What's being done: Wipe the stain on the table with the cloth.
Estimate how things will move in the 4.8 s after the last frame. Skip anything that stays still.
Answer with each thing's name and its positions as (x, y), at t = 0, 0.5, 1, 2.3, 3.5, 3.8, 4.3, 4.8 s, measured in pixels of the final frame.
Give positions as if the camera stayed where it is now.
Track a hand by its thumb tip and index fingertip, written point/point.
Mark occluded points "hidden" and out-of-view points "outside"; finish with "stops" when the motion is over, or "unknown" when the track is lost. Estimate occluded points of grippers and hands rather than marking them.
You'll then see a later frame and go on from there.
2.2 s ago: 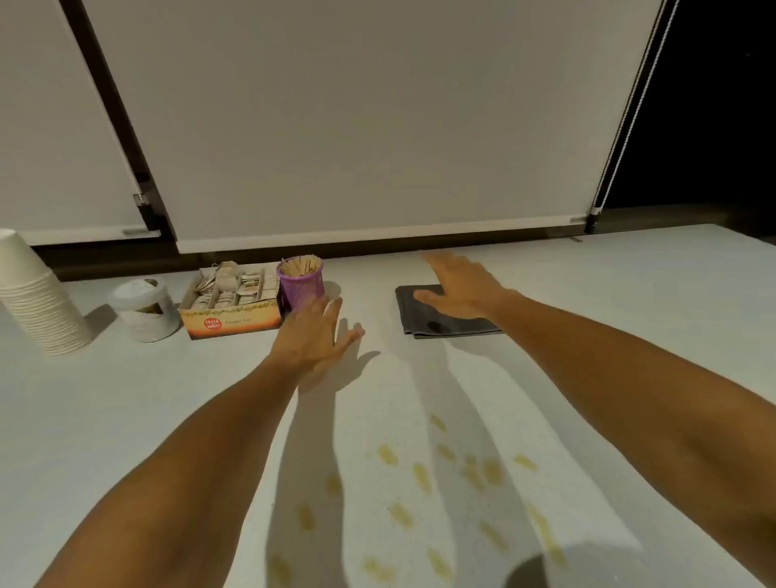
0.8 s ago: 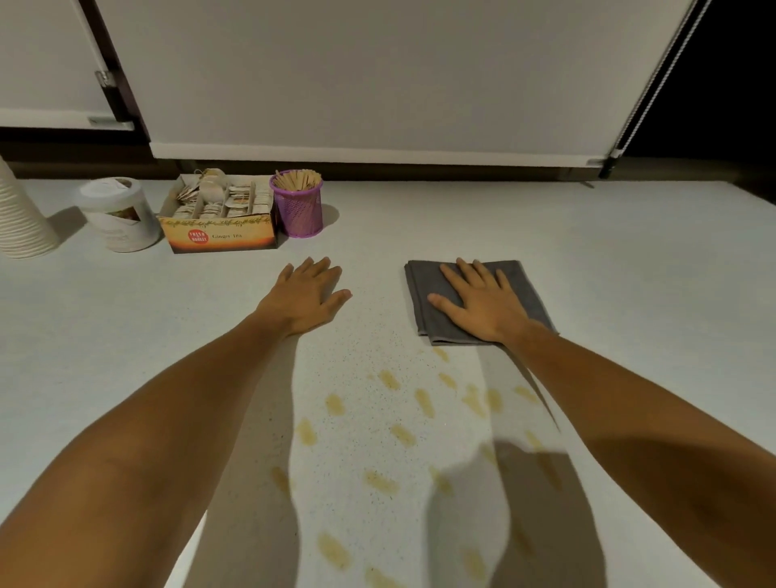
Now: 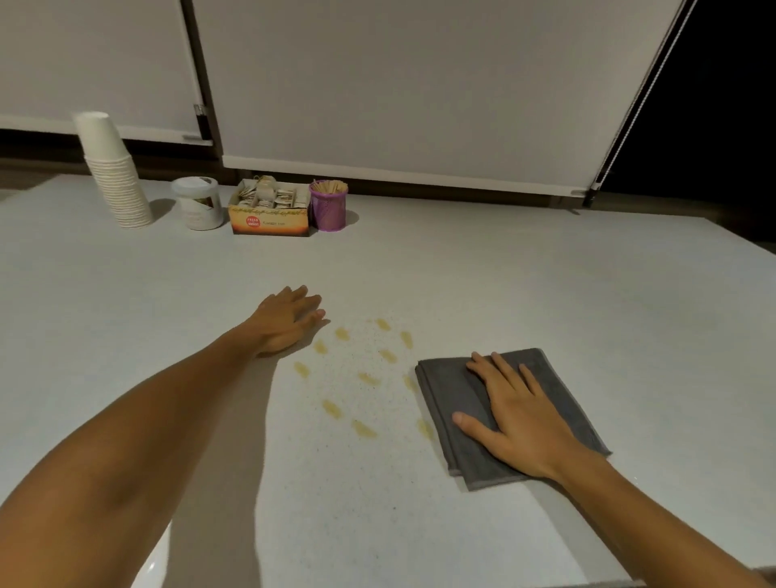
folded gray cloth: (503, 413) (477, 487) (317, 348) (518, 451) (273, 301) (262, 267) (291, 333) (475, 502)
left hand: (321, 313)/(316, 296) (251, 331)/(238, 308) (227, 316)/(229, 305) (241, 331)/(226, 328) (196, 342)/(193, 316) (196, 339)/(190, 314) (189, 344)/(183, 321) (274, 335)/(265, 335)
right hand: (459, 413)/(466, 362) (409, 576)/(390, 468) (257, 370)/(266, 326) (467, 497)/(452, 420) (222, 302)/(239, 275) (217, 272)/(236, 250) (248, 353)/(257, 316) (407, 535)/(399, 453)

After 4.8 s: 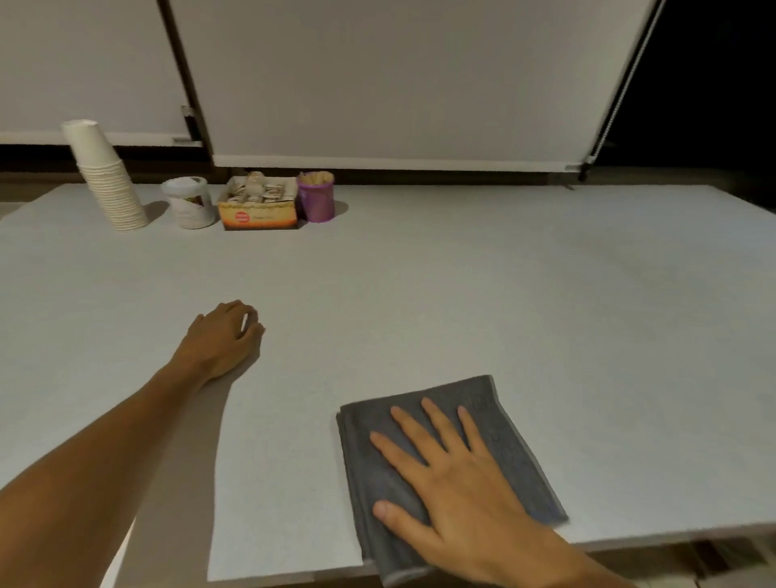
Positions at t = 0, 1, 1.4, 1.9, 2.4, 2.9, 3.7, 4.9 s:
folded gray cloth: (444, 470) (426, 269) (428, 257) (535, 333) (508, 462) (390, 357) (358, 255) (517, 429)
left hand: (260, 324)/(253, 324) (345, 303)/(334, 280) (345, 303)/(334, 282) (345, 308)/(335, 287) (343, 326)/(334, 306) (317, 290)/(321, 287) (323, 304)/(308, 283) (367, 337)/(363, 333)
right hand: (379, 503)/(375, 428) (388, 271)/(396, 251) (404, 264)/(404, 247) (496, 346)/(499, 313) (445, 496)/(439, 421) (335, 371)/(337, 329) (325, 266)/(333, 244) (480, 423)/(481, 369)

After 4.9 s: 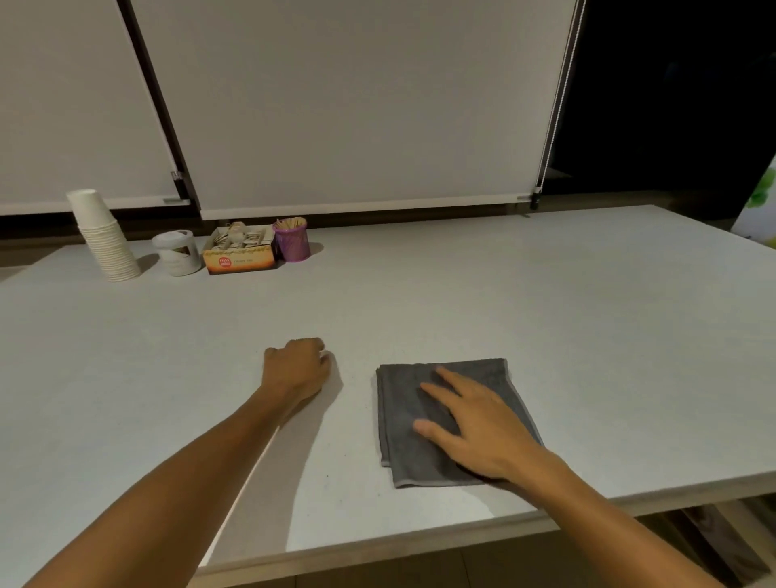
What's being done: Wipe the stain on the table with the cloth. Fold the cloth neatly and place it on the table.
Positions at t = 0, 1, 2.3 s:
folded gray cloth: (455, 419) (453, 407) (420, 253)
left hand: (328, 353)/(327, 352) (403, 353)/(392, 354) (382, 226)/(378, 234)
right hand: (420, 415)/(424, 371) (474, 357)/(487, 350) (441, 218)/(451, 223)

